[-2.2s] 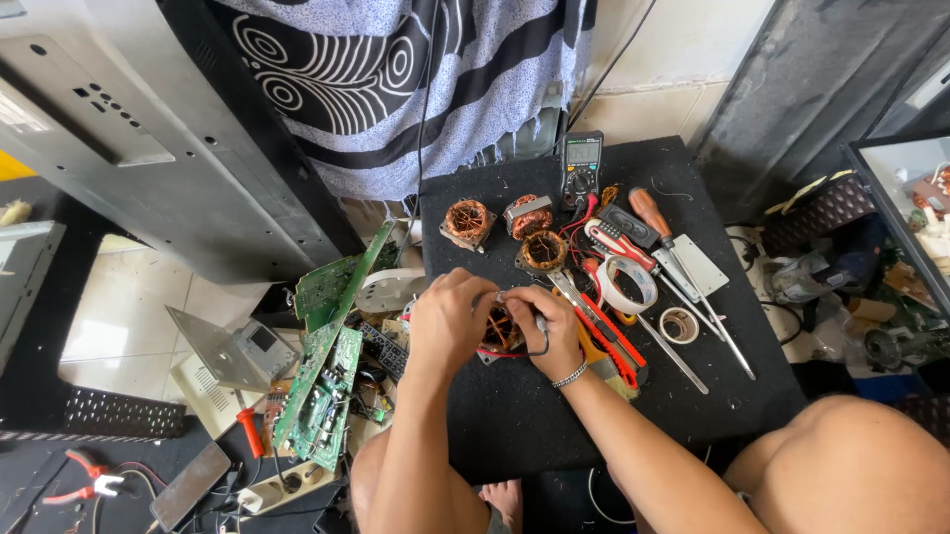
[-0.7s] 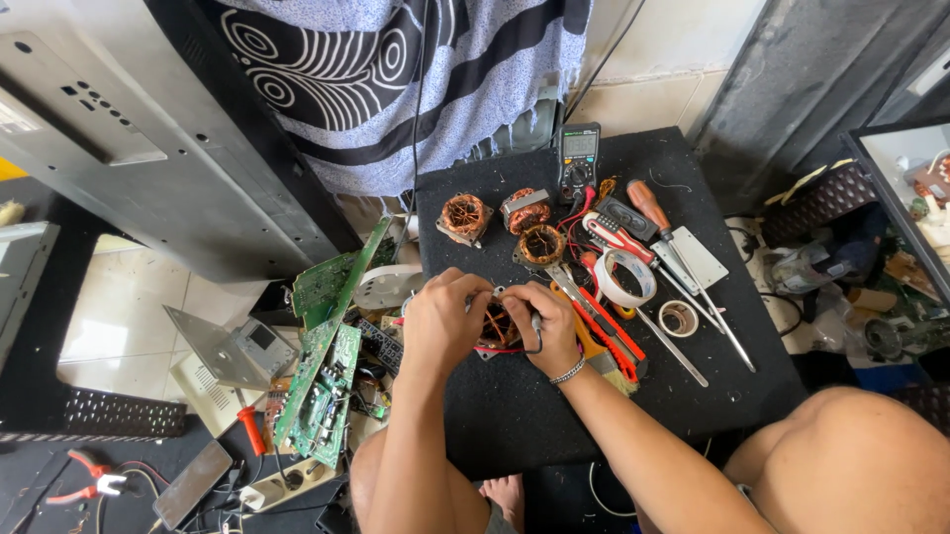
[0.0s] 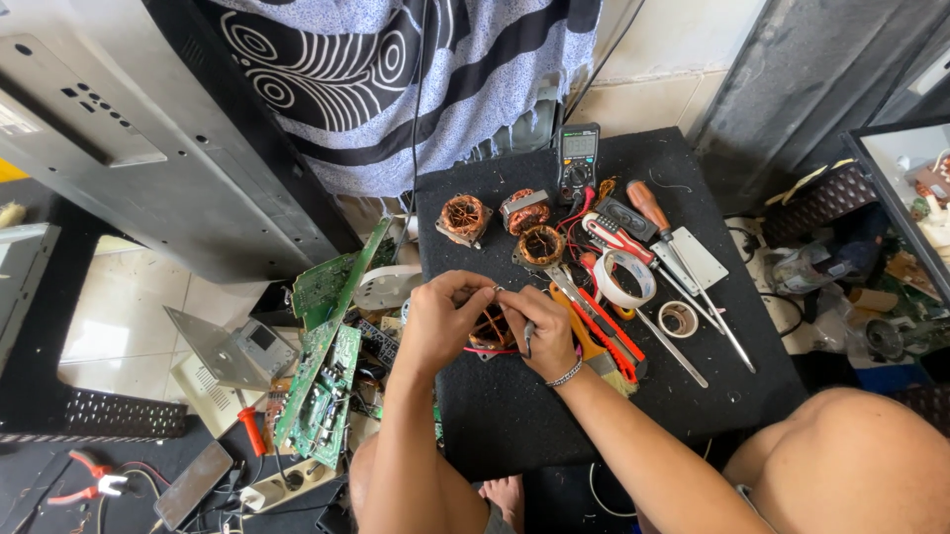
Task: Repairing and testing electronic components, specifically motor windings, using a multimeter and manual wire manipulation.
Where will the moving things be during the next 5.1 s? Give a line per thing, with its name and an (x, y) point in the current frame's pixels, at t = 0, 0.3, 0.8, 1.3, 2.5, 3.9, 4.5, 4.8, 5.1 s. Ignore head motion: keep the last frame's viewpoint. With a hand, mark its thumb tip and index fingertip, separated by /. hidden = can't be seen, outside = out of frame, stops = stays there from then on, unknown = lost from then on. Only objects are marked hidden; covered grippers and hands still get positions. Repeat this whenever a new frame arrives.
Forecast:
grey multimeter probe with black lead: (527, 329) (529, 330) (538, 316) (526, 330) (552, 306) (555, 318) stops
left hand: (486, 300)/(491, 291) (484, 296)/(489, 292) (496, 321)/(500, 322) (485, 295)/(487, 293) (409, 270)/(420, 264) (411, 255)/(414, 262) (407, 260)/(411, 257) stops
right hand: (507, 301)/(495, 299) (505, 300)/(493, 301) (511, 296)/(504, 294) (499, 300)/(492, 301) (588, 284)/(523, 288) (564, 288)/(519, 313) stops

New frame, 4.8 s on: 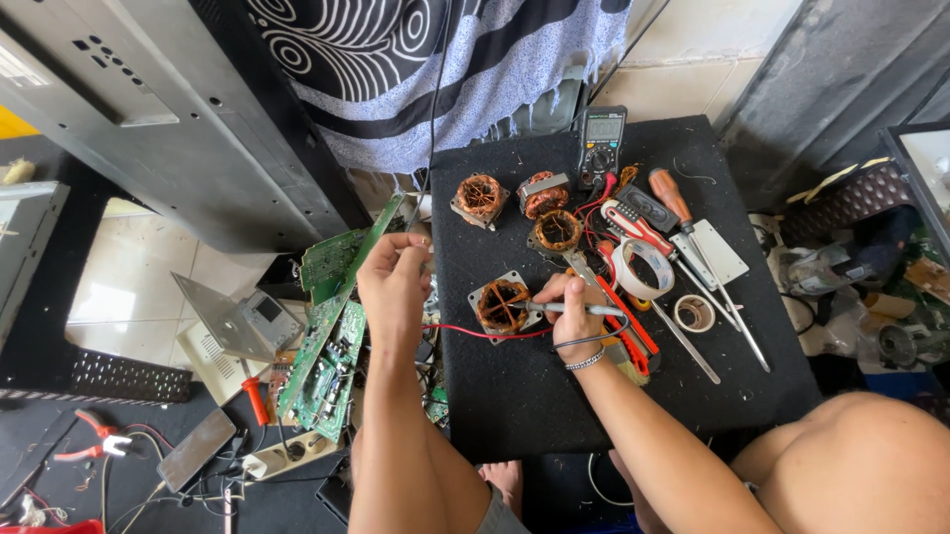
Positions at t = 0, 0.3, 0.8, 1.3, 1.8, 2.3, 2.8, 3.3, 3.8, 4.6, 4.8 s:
grey multimeter probe with red lead: hidden hidden (422, 273) (421, 275) (430, 272) (440, 270) (444, 270) (443, 268) (438, 274) stops
left hand: (420, 251)/(427, 245) (420, 248)/(425, 237) (422, 242)/(428, 241) (421, 248)/(426, 248) (429, 240)/(435, 236) (440, 237)/(447, 233) (444, 239)/(452, 235) (443, 238)/(450, 233) (440, 240)/(447, 239) stops
right hand: (580, 276)/(535, 302) (582, 275)/(535, 303) (576, 277)/(534, 303) (556, 281)/(532, 303) (551, 277)/(530, 295) (546, 276)/(532, 297) (547, 273)/(532, 294) (549, 274)/(533, 293) (546, 280)/(529, 299) (549, 288)/(529, 305) (550, 288)/(530, 305)

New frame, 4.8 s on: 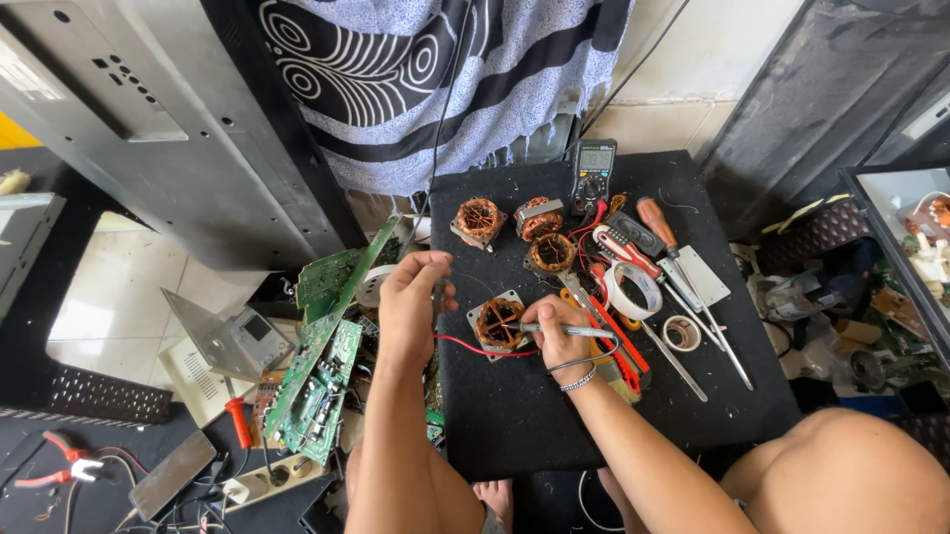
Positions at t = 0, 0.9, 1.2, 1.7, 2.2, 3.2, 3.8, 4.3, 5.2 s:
right hand: (544, 304)/(524, 321) (543, 304)/(521, 322) (543, 304)/(520, 321) (545, 303)/(520, 321) (550, 303)/(519, 320) (559, 302)/(524, 299) (543, 303)/(521, 320) stops

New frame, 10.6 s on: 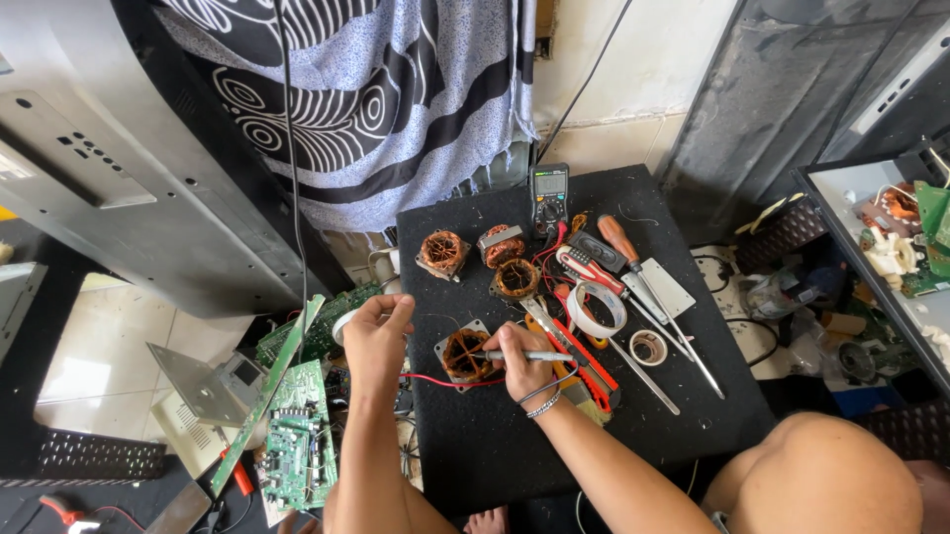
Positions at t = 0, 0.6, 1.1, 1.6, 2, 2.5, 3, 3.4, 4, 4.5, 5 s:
grey multimeter probe with black lead: (524, 356) (522, 356) (519, 354) (520, 355) (522, 354) (524, 362) (483, 377) (490, 369) (499, 357) stops
right hand: (503, 327)/(484, 350) (501, 331)/(482, 352) (500, 329)/(481, 351) (500, 328)/(481, 349) (500, 327)/(482, 350) (502, 339)/(481, 334) (437, 392)/(452, 330) (440, 380)/(460, 318) (477, 344)/(468, 314) stops

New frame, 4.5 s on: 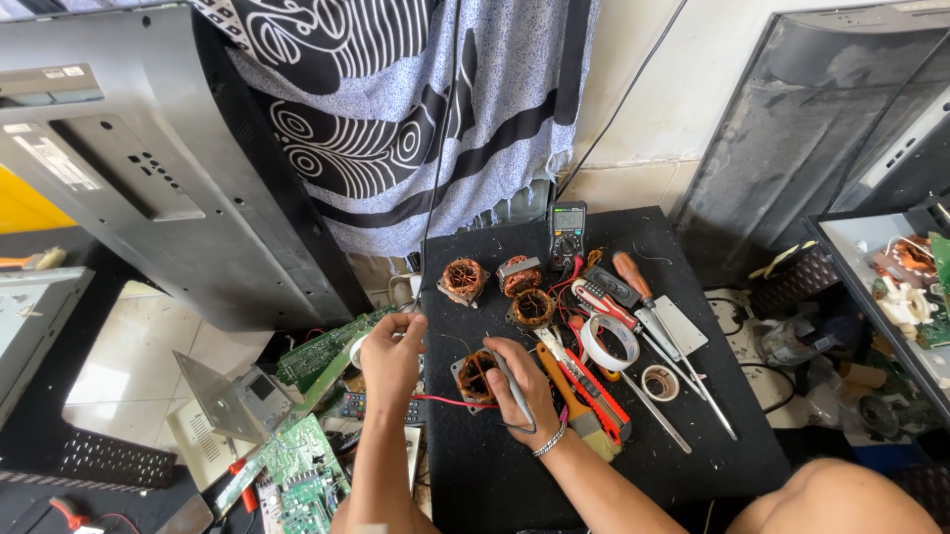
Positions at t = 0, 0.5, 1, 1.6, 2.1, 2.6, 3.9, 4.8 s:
left hand: (422, 322)/(423, 324) (425, 319)/(426, 322) (426, 319)/(428, 321) (442, 323)/(439, 325) (461, 340)/(458, 344) (456, 341)/(454, 345) (459, 344)/(459, 341) (461, 344)/(462, 341)

